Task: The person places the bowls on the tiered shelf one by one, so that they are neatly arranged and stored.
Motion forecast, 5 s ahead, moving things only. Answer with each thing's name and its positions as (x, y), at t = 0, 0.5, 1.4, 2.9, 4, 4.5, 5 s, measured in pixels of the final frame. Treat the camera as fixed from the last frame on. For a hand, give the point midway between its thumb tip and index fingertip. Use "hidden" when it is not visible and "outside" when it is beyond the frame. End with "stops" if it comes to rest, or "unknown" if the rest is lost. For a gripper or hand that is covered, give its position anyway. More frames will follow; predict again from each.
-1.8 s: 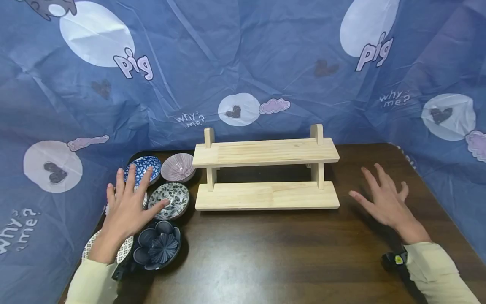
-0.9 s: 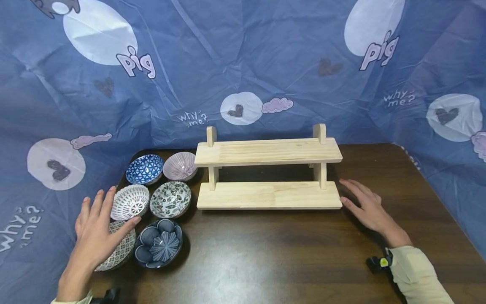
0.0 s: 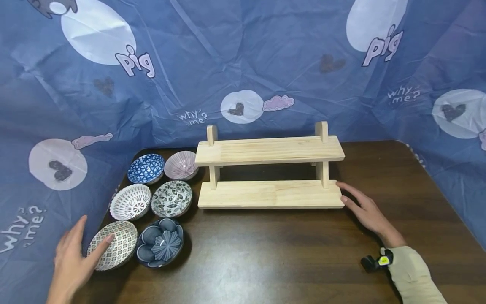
white bowl with gray checkered pattern: (112, 245) (112, 245) (112, 246) (112, 245) (109, 247) (103, 245) (108, 235)
left hand: (101, 221) (89, 237) (97, 246) (100, 247) (95, 249) (88, 247) (93, 233)

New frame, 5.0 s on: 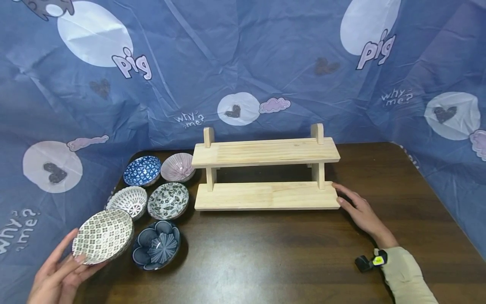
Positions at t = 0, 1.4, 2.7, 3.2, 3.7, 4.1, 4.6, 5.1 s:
white bowl with gray checkered pattern: (103, 237) (140, 200) (181, 173) (195, 166) (203, 160) (212, 154) (226, 149) (242, 145)
left hand: (88, 236) (124, 198) (164, 169) (178, 162) (185, 155) (195, 150) (208, 145) (223, 142)

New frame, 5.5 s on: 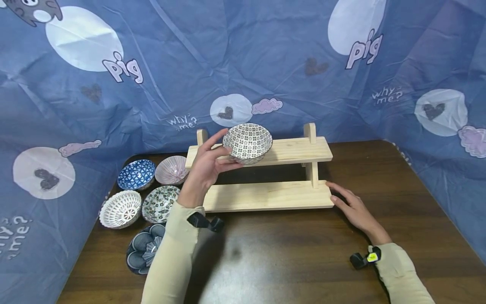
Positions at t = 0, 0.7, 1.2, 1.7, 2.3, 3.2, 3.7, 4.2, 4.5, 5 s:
white bowl with gray checkered pattern: (248, 144) (262, 140) (274, 137) (284, 136) (292, 136) stops
left hand: (227, 140) (241, 137) (253, 135) (263, 134) (271, 134) (274, 133) (267, 131) (253, 135) (243, 143) (219, 159)

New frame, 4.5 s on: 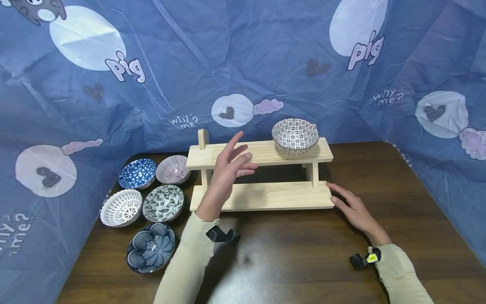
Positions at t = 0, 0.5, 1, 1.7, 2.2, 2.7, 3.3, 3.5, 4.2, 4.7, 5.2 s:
left hand: (244, 143) (220, 159) (196, 177) (157, 199) (130, 218) (116, 232) (116, 238) (126, 238) (139, 239) stops

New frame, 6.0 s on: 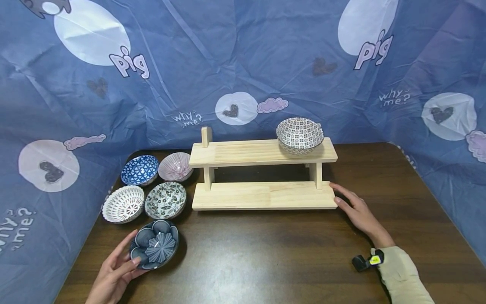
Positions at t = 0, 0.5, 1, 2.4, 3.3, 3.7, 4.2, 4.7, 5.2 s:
dark blue flower-patterned bowl: (154, 245) (154, 243) (154, 238) (162, 211) (173, 194) (179, 184) (189, 174) (193, 165) (205, 157)
left hand: (141, 240) (140, 238) (139, 234) (147, 208) (157, 190) (164, 181) (173, 171) (178, 162) (190, 154)

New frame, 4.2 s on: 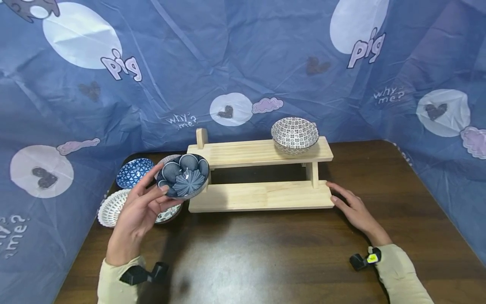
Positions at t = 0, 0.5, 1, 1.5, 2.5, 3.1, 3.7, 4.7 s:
dark blue flower-patterned bowl: (183, 177) (188, 167) (200, 159) (212, 153) (233, 144) (240, 142) (246, 139) (248, 138)
left hand: (167, 174) (172, 164) (184, 156) (196, 150) (216, 141) (223, 139) (228, 137) (227, 135)

